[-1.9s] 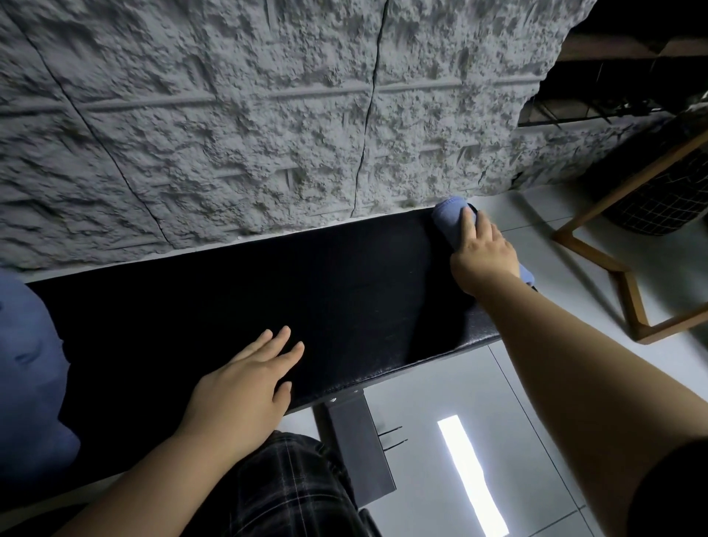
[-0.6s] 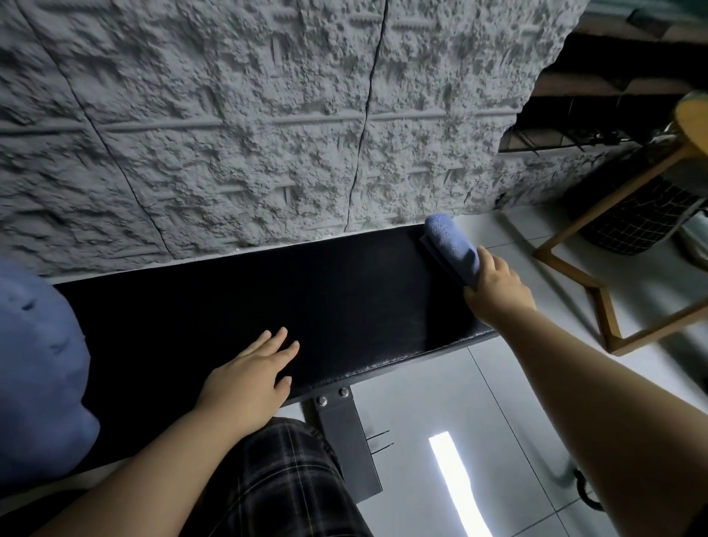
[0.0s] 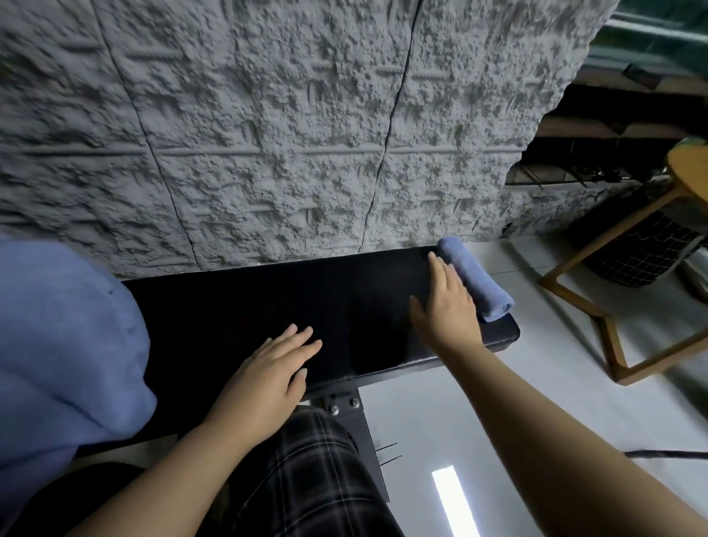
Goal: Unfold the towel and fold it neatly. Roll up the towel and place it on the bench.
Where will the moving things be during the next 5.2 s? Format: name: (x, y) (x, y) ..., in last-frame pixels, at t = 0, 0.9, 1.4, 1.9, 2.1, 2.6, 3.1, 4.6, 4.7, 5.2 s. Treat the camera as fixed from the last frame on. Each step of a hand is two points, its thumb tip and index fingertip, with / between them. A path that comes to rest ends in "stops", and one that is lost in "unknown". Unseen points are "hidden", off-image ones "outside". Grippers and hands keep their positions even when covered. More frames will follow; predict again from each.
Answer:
blue towel with printed logo: (77, 338) (77, 338) (69, 327) (85, 322) (88, 320) (49, 316) (177, 454) (60, 480) (65, 518) (189, 432)
left hand: (307, 364)/(324, 332) (62, 386)/(67, 345) outside/(12, 321) outside/(20, 331) outside outside unknown
right hand: (413, 298)/(433, 255) (87, 386)/(120, 277) (83, 414)/(117, 301) (93, 406)/(124, 305) (91, 416)/(119, 314) (4, 418)/(78, 286) outside/(11, 358) unknown

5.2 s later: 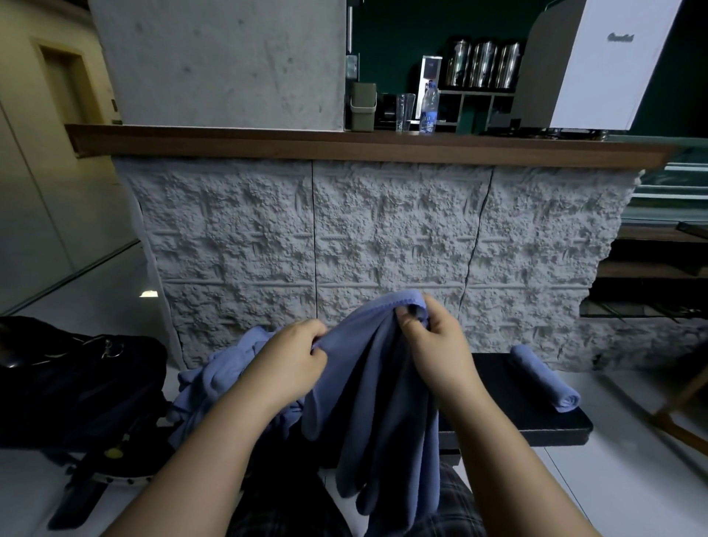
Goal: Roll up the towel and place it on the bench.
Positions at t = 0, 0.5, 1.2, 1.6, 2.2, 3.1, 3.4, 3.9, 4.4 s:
blue towel with printed logo: (378, 399) (363, 405) (369, 408) (354, 388) (385, 430) (376, 428) (367, 434) (365, 435) (378, 398)
left hand: (313, 347)/(316, 349) (339, 322)/(347, 307) (342, 306)/(347, 303) (283, 282)/(291, 281) (372, 353)/(392, 337) (379, 339)/(377, 348) (382, 341)/(383, 345) (377, 339)/(371, 342) (364, 333)/(354, 329)
right hand: (398, 307)/(396, 319) (413, 328)/(411, 309) (370, 342)/(386, 344) (412, 338)/(452, 355) (382, 329)/(408, 348) (388, 336)/(374, 339) (386, 337)/(368, 335) (376, 338)/(358, 334) (440, 289)/(430, 294)

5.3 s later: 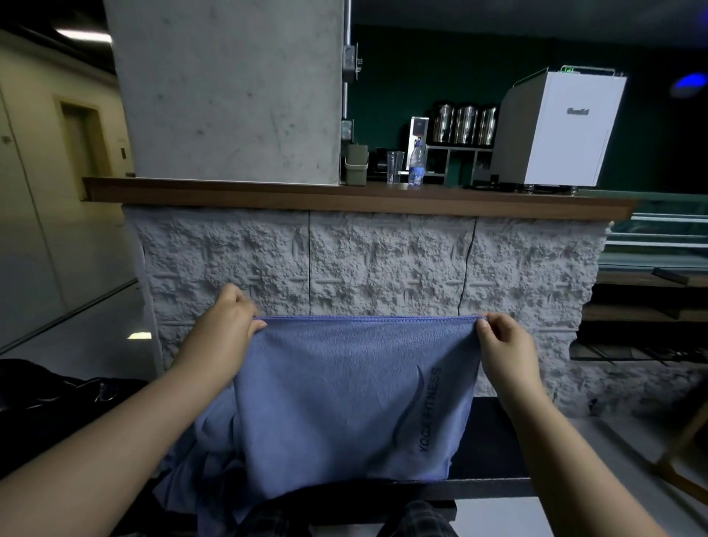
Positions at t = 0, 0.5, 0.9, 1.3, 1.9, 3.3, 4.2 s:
blue towel with printed logo: (352, 401) (349, 418) (345, 429) (388, 438) (347, 451) (356, 433) (351, 421)
left hand: (258, 320)/(249, 319) (251, 335)/(237, 340) (249, 331)/(254, 329) (336, 374)/(338, 353) (361, 363)/(355, 362) (321, 363)/(327, 343) (311, 389)/(312, 384)
right hand: (479, 317)/(473, 326) (468, 334)/(464, 349) (451, 345)/(467, 364) (402, 329)/(395, 340) (361, 357)/(351, 360) (426, 344)/(427, 358) (398, 379)/(394, 380)

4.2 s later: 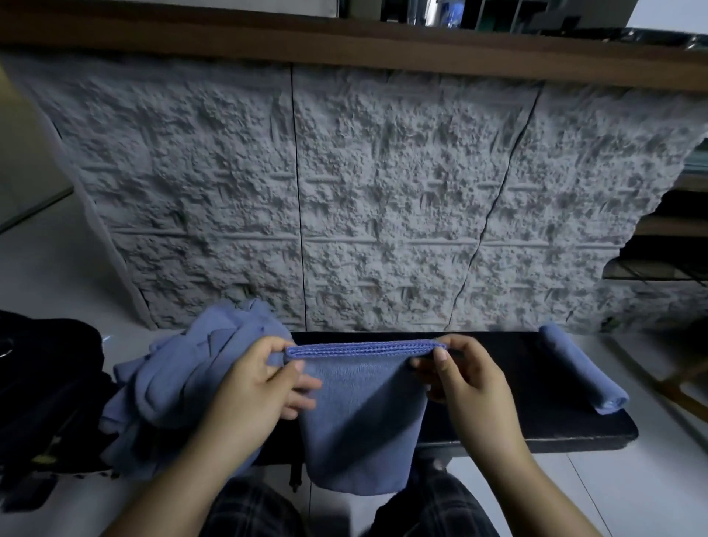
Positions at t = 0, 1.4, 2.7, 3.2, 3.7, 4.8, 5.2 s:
blue towel with printed logo: (360, 415) (357, 370) stops
left hand: (295, 359)/(297, 354) (319, 430)/(346, 407) (322, 416)/(326, 413) (323, 436)/(330, 422) (322, 425)/(327, 414) (312, 416)/(324, 410) (339, 436)/(336, 409)
right hand: (434, 349)/(428, 352) (362, 422)/(366, 396) (396, 406)/(401, 411) (400, 423)/(392, 425) (393, 426)/(390, 418) (401, 406)/(407, 412) (391, 427)/(395, 410)

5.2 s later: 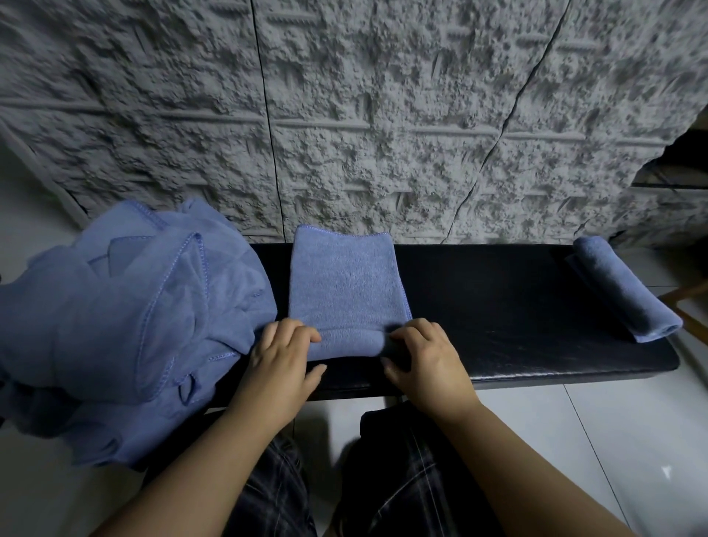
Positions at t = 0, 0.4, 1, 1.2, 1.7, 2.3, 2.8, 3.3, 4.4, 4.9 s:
blue towel with printed logo: (346, 297) (345, 294) (348, 304) (347, 302) (347, 301) (348, 304) (350, 322) (350, 321) (353, 316) (353, 339)
left hand: (320, 375)/(315, 344) (299, 354)/(317, 329) (298, 339)/(306, 330) (290, 354)/(314, 337) (317, 371)/(333, 338) (297, 361)/(323, 326) (304, 347)/(311, 333) (298, 358)/(323, 348) (302, 334)/(311, 309) (308, 334)/(301, 320)
right hand: (387, 363)/(392, 343) (399, 352)/(391, 333) (402, 342)/(402, 335) (405, 345)/(392, 335) (391, 359)/(379, 344) (397, 358)/(389, 336) (401, 346)/(405, 339) (410, 346)/(400, 342) (396, 341)/(396, 320) (402, 339)/(402, 347)

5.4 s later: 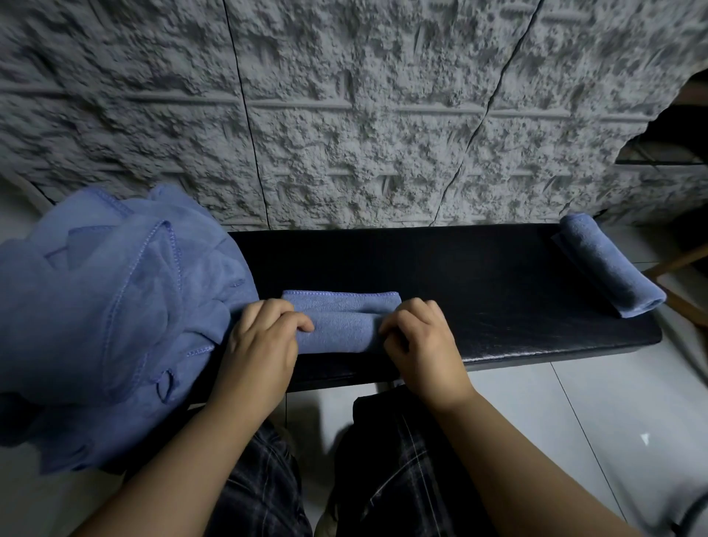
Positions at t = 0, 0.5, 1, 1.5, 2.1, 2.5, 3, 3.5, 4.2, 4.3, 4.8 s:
blue towel with printed logo: (341, 324) (343, 313) (344, 328) (345, 322) (337, 317) (339, 321) (422, 290) (468, 283) (564, 264) (566, 262) (570, 258)
left hand: (287, 333)/(305, 327) (298, 342)/(308, 300) (308, 342)/(322, 303) (332, 321)/(335, 294) (320, 306)/(330, 272) (307, 321)/(314, 310) (387, 336)/(403, 314) (418, 331)/(432, 318) (433, 331)/(446, 333) (438, 333)/(449, 332) (439, 335)/(447, 337)
right hand: (396, 329)/(387, 331) (379, 342)/(377, 303) (380, 324)/(378, 304) (365, 322)/(364, 297) (339, 317)/(344, 292) (357, 306)/(353, 282) (405, 335)/(403, 308) (473, 338)/(464, 303) (575, 305)/(566, 279) (578, 305)/(570, 277) (582, 297)/(576, 268)

